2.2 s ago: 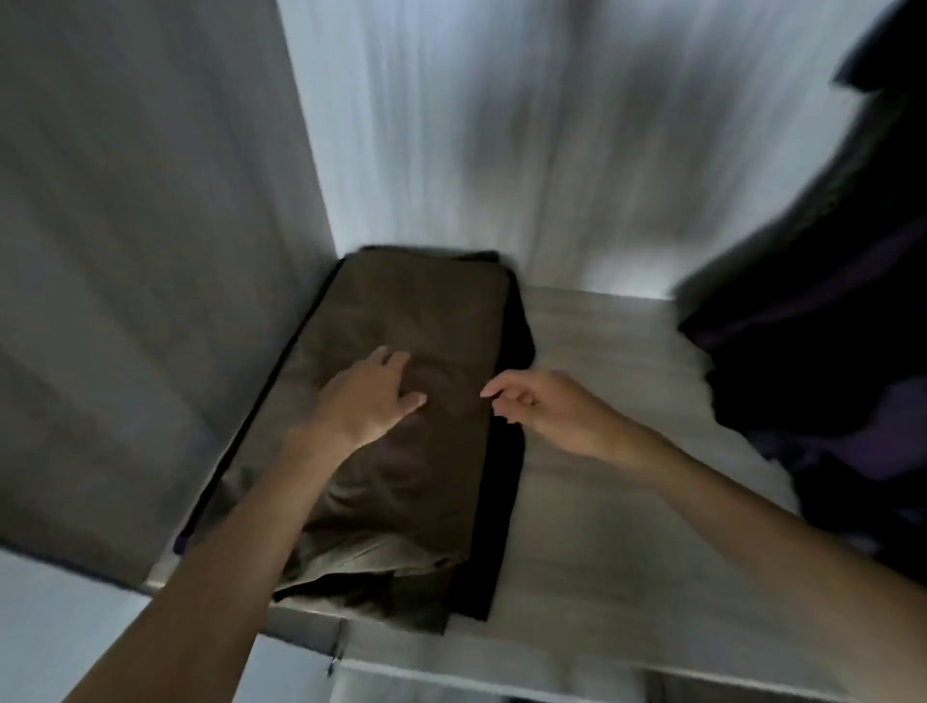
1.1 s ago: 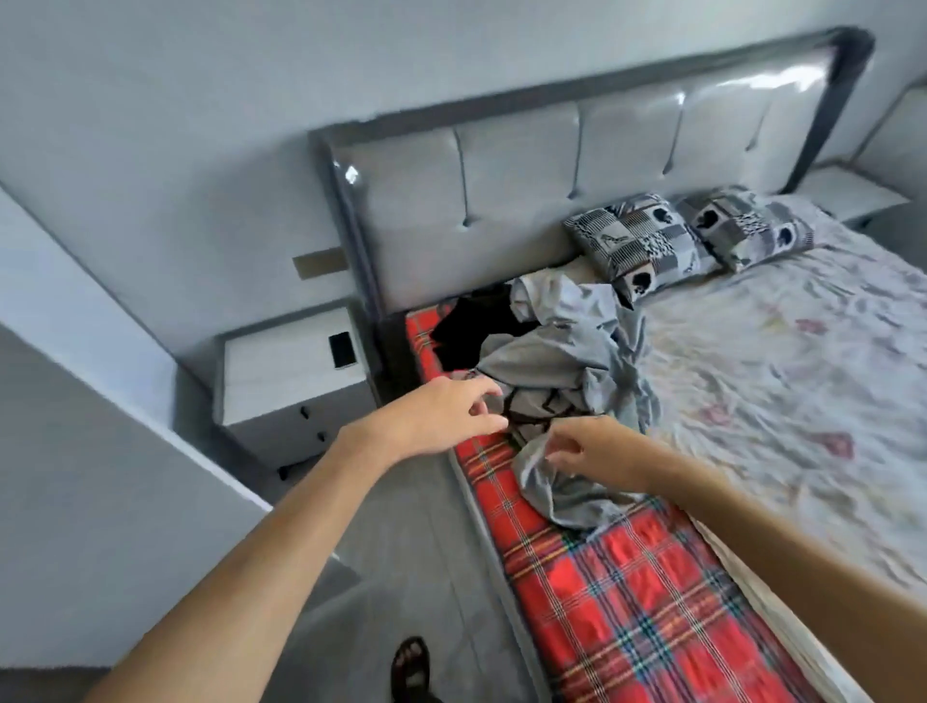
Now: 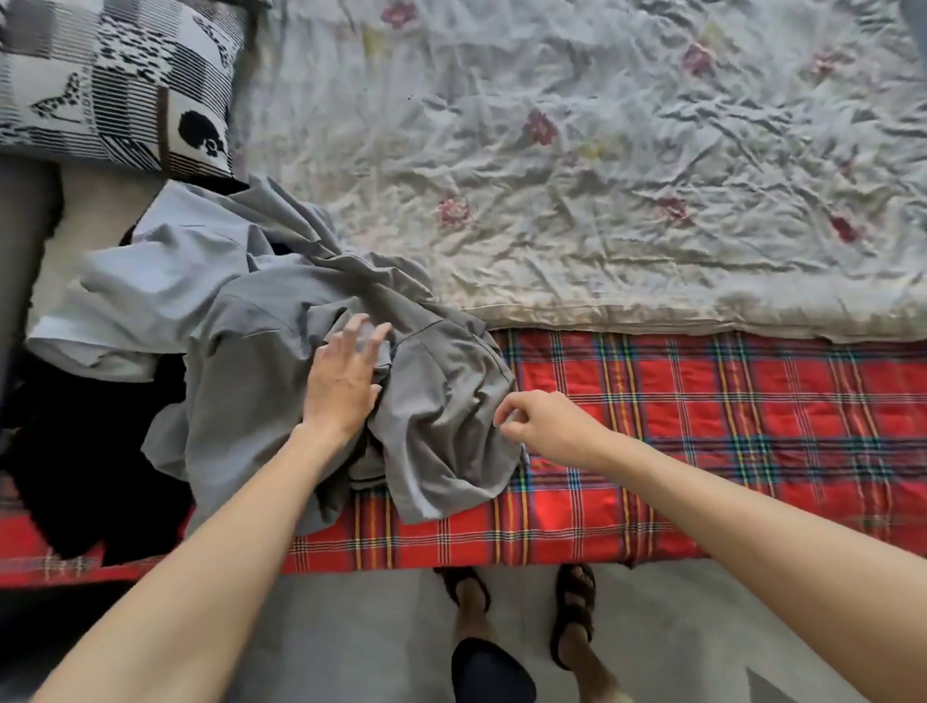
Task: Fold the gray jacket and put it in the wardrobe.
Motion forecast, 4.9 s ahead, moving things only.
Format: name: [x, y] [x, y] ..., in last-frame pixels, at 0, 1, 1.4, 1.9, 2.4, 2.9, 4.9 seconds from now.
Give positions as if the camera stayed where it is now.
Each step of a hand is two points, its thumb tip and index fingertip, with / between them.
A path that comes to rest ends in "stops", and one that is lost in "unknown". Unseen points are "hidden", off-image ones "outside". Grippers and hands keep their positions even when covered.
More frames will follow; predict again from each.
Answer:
gray hooded jacket: [311, 370] outside hidden hidden hidden hidden hidden
right hand: [507, 425]/[498, 430] [855, 430]/[885, 291] unknown

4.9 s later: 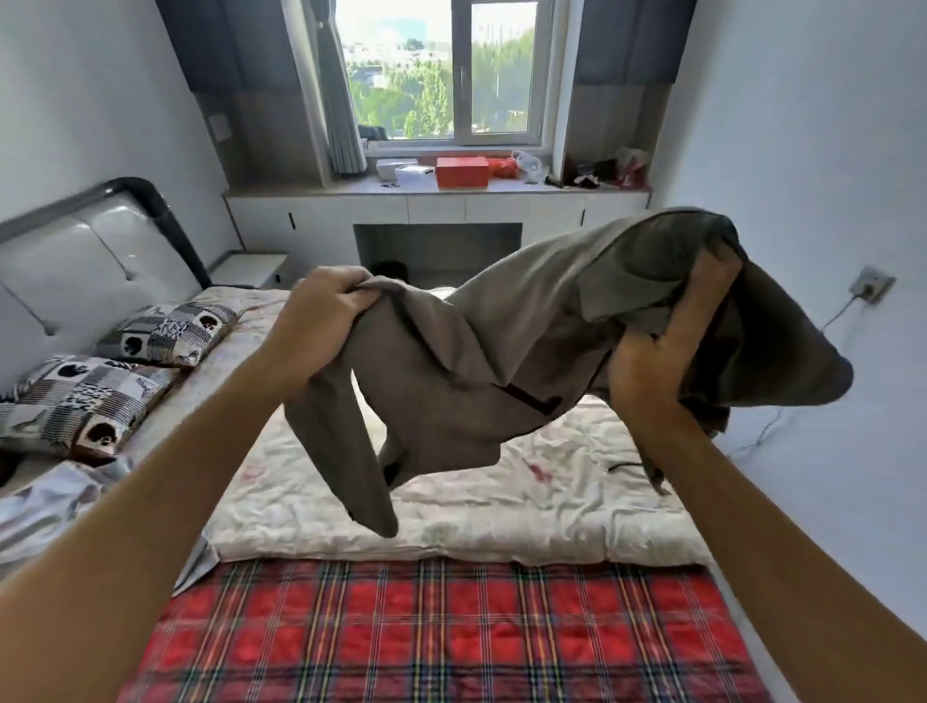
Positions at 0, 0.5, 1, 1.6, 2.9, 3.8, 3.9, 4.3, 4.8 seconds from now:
gray hooded jacket: [529, 341] [491, 582] [500, 590] [496, 552] [492, 580] [500, 577] [503, 571] [501, 569] [537, 535]
left hand: [379, 296]/[384, 319] [327, 450]/[333, 461] [390, 569]/[399, 572] [402, 502]/[386, 481] [416, 626]/[418, 607] [545, 590]/[534, 589] [533, 589]/[529, 590] [517, 596]/[524, 598] [622, 526]/[631, 526]

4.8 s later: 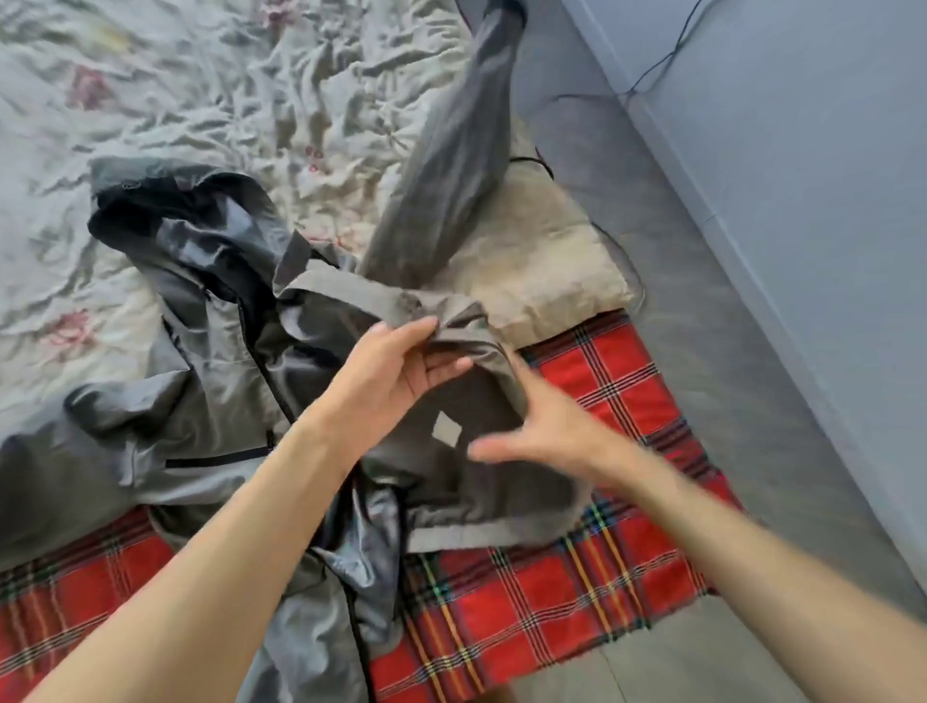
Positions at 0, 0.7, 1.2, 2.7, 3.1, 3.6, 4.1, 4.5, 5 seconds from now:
gray hooded jacket: [297, 399] [315, 437] [292, 454] [279, 490] [269, 478] [246, 458] [252, 467] [279, 488] [267, 505]
left hand: [451, 324]/[470, 317] [201, 585]/[170, 586] [52, 464]/[67, 479] outside [16, 626]/[63, 616] outside [124, 672]/[134, 662] outside outside
right hand: [471, 426]/[482, 354] [359, 610]/[340, 589] [245, 394]/[261, 388] [423, 699]/[400, 671] [246, 560]/[244, 512] [246, 527]/[249, 467] [296, 577]/[304, 527] [461, 702]/[412, 652] outside

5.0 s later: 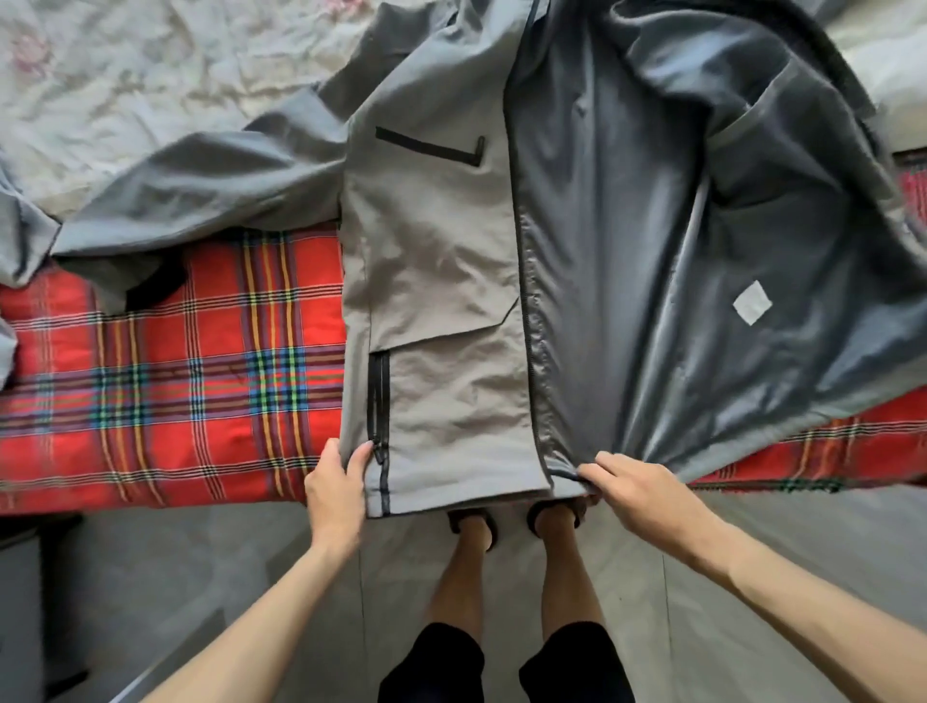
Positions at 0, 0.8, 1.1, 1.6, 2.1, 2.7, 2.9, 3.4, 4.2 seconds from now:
gray hooded jacket: [529, 225] [515, 235] [515, 236] [520, 243] [523, 242] [516, 227] [516, 227] [499, 225] [515, 163]
left hand: [365, 446]/[355, 465] [378, 484]/[366, 483] [373, 487]/[366, 479] [349, 467]/[346, 502] [361, 482]/[357, 495] [341, 368]/[338, 366] [312, 252]/[326, 261] [317, 203]/[298, 211] [433, 9]/[429, 6]
right hand: [600, 492]/[582, 471] [518, 443]/[531, 447] [570, 454]/[581, 461] [646, 482]/[651, 499] [645, 493]/[644, 508] [492, 318]/[509, 276] [489, 255]/[513, 221] [497, 192]/[496, 177] outside

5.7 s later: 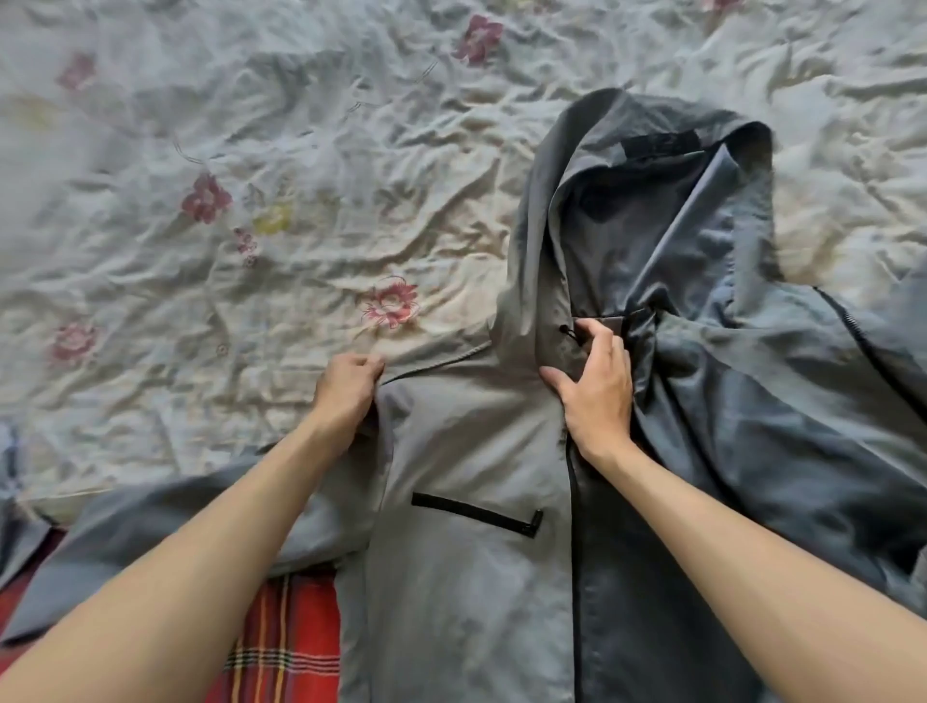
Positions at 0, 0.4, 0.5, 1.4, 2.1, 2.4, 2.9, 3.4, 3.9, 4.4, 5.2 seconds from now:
gray hooded jacket: [565, 507] [568, 501] [570, 501] [529, 533] [561, 626] [573, 679] [620, 625] outside [611, 653] [610, 641] [599, 618]
left hand: [382, 349]/[380, 381] [418, 350]/[402, 364] [406, 355]/[397, 356] [347, 535]/[322, 472] outside outside outside outside outside outside outside
right hand: [546, 369]/[581, 326] [555, 334]/[571, 301] [555, 339]/[578, 302] [533, 556]/[541, 487] outside outside outside outside outside outside outside

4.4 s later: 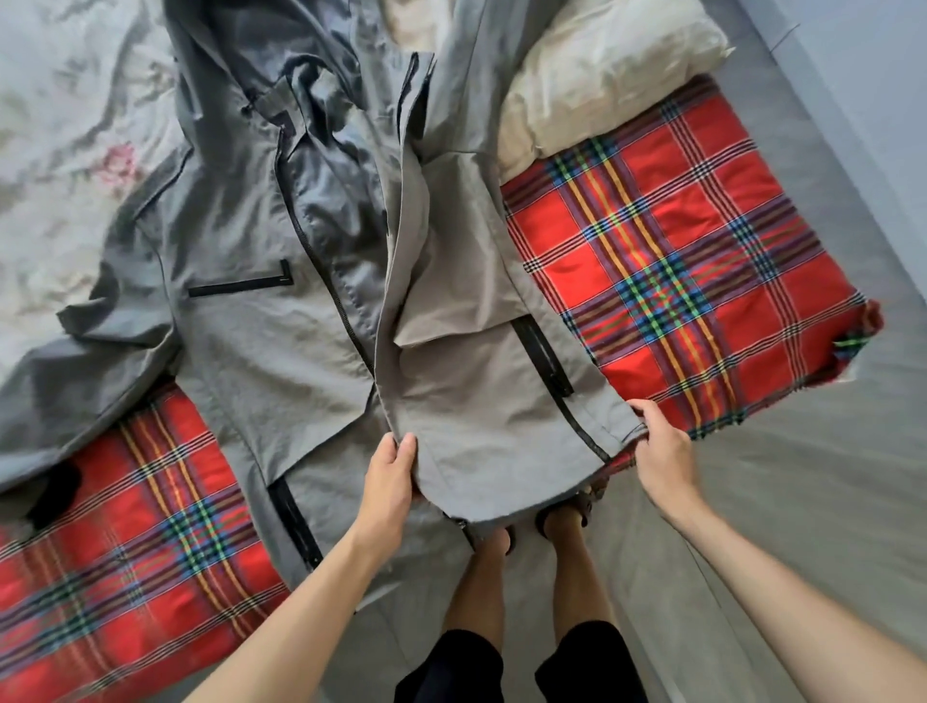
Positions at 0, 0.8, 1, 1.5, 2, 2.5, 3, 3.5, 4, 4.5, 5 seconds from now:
gray hooded jacket: [362, 304] [365, 304] [362, 305] [375, 299] [339, 232] [341, 255] [352, 251] [332, 255] [343, 283] [353, 300] [352, 298]
left hand: [412, 436]/[421, 451] [443, 489]/[440, 489] [444, 483]/[436, 489] [359, 236]/[361, 223] [352, 101]/[354, 113] [260, 173]/[277, 196] [288, 172]/[290, 188] [279, 172]/[279, 184] [400, 389]/[393, 408] [404, 417]/[393, 429] [405, 434]/[397, 437]
right hand: [644, 445]/[624, 409] [618, 446]/[642, 450] [617, 427]/[638, 412] [449, 165]/[434, 169] [330, 60]/[336, 76] [437, 44]/[428, 44] [385, 49]/[396, 48] [279, 120]/[254, 89] [348, 318]/[341, 299] [484, 313]/[498, 275] [594, 416]/[606, 390]

